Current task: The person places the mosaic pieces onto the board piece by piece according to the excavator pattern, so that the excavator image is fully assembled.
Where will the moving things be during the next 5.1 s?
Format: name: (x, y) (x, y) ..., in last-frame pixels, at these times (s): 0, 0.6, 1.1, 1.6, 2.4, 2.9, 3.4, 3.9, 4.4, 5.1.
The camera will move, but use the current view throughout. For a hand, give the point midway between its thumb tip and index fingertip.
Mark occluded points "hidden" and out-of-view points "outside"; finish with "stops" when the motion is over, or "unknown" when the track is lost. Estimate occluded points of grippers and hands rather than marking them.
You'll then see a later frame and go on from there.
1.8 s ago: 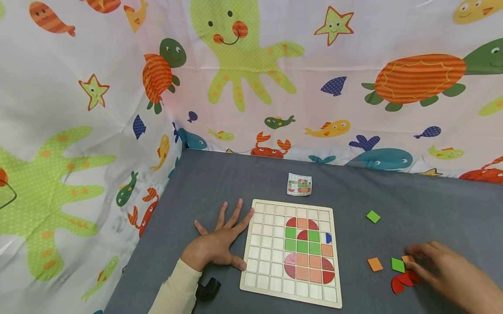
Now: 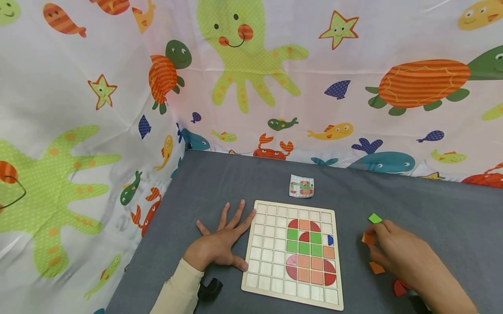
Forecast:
orange square tile: (369, 238) (327, 226) (304, 225) (287, 227) (279, 231) stops
right hand: (368, 244) (326, 231) (306, 227) (290, 226) (286, 228) (286, 228) (286, 228) (288, 226) (323, 217) (371, 217)

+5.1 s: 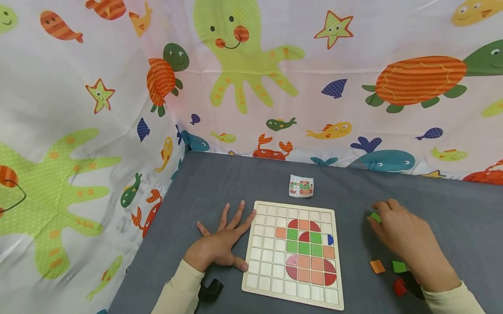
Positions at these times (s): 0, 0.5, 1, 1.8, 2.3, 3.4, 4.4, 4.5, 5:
green square tile: (376, 217) (376, 217) (375, 217) (362, 217) (331, 208) (276, 223) (267, 230) stops
right hand: (371, 216) (377, 221) (374, 222) (364, 218) (333, 212) (280, 224) (273, 229) stops

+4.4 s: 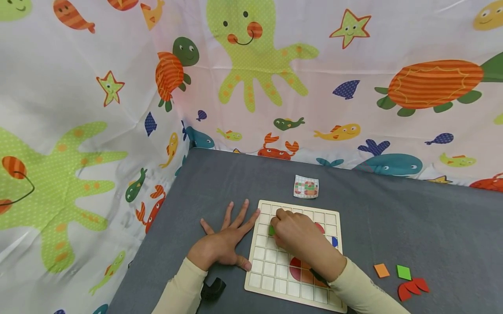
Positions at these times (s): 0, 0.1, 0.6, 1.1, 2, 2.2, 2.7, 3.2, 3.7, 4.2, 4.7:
right hand: (278, 229) (278, 229) (279, 230) (278, 231) (279, 230) (286, 229) (326, 238) (380, 255) (399, 288) (401, 293) (395, 292)

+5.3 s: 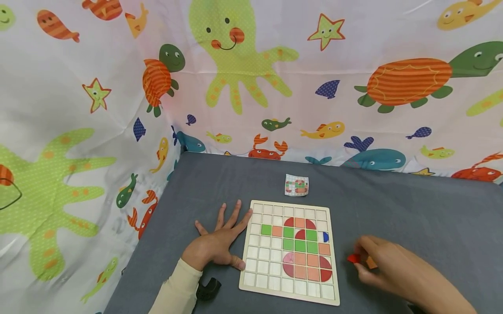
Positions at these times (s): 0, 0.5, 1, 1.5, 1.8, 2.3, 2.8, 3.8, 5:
red quarter-circle tile: (354, 259) (323, 237) (295, 225) (266, 223) (259, 224) (255, 229) stops
right hand: (353, 261) (324, 239) (298, 227) (272, 224) (268, 223) (261, 225) (258, 224) (261, 227) (295, 229)

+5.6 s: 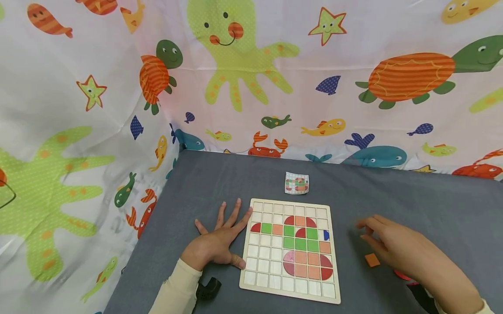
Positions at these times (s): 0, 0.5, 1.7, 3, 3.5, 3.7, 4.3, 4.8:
green square tile: (392, 260) (392, 260) (389, 256) (303, 231) (273, 231) (264, 233) (250, 239) (249, 239)
right hand: (358, 234) (389, 255) (384, 256) (301, 232) (276, 230) (268, 230) (254, 234) (253, 236)

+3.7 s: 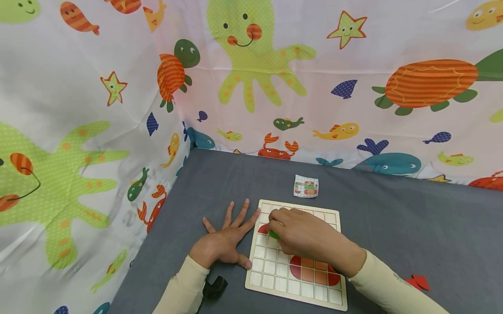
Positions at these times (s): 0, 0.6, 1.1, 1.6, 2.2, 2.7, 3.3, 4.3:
green square tile: (273, 235) (258, 240) (258, 240) (259, 242) (260, 243) (260, 242) stops
right hand: (276, 232) (263, 235) (261, 237) (263, 237) (263, 238) (265, 239) (264, 238) (307, 237)

